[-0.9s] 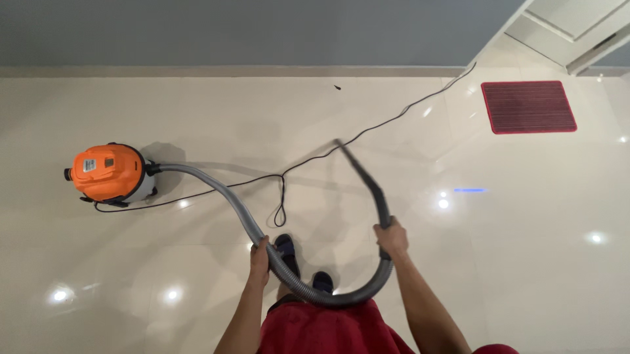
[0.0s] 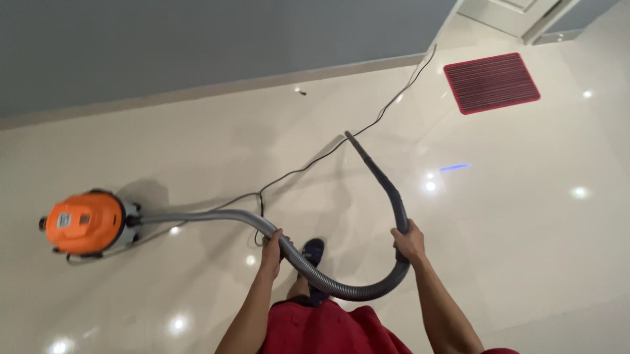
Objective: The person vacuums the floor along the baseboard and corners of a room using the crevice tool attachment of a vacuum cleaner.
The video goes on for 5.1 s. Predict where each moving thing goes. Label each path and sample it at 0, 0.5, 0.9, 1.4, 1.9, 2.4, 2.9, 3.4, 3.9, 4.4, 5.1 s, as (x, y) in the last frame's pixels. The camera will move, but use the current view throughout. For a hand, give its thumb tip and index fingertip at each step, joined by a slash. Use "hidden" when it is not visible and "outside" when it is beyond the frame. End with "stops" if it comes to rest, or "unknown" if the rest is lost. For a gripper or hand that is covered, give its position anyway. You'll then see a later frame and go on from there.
grey vacuum hose with black crevice tool: (349, 293) (330, 307) (324, 302) (376, 278) (401, 277) (400, 273) (391, 239) (351, 247) (346, 233) (359, 224) (382, 229)
orange canister vacuum cleaner: (89, 224) (59, 238) (50, 240) (96, 236) (146, 241) stops
left hand: (279, 230)/(279, 232) (270, 228)/(272, 236) (268, 223)/(269, 231) (295, 227)/(297, 234) (317, 217)/(317, 221) (327, 210)/(324, 211) (303, 191)/(307, 194) (275, 178)/(281, 184) (266, 177)/(271, 179) (283, 180)/(289, 183) (290, 179)/(297, 188)
right hand: (394, 228)/(399, 228) (389, 257)/(394, 254) (385, 257)/(392, 252) (436, 225)/(442, 223) (451, 221)/(454, 218) (441, 215)/(443, 210) (453, 190)/(457, 191) (394, 191)/(398, 187) (406, 178)/(411, 177) (420, 162)/(425, 162) (418, 154)/(418, 153)

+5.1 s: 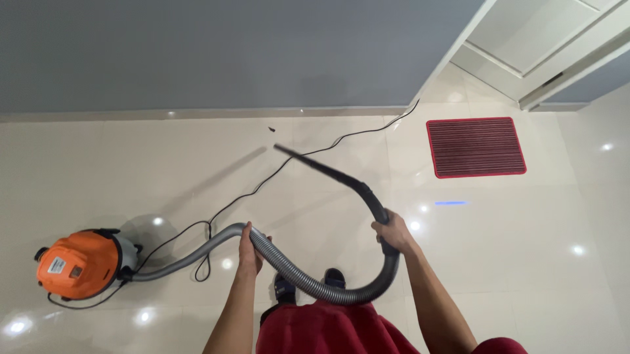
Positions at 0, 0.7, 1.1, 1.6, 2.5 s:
grey vacuum hose with black crevice tool: (327, 293) (350, 261) (346, 274) (360, 264) (365, 259)
left hand: (247, 224)/(255, 231) (276, 225)/(275, 228) (282, 227)/(281, 232) (293, 230)/(293, 235) (303, 222)/(302, 227)
right hand: (374, 224)/(376, 220) (416, 198)/(423, 199) (385, 200)/(390, 196) (404, 192)/(408, 188) (426, 189)/(433, 188)

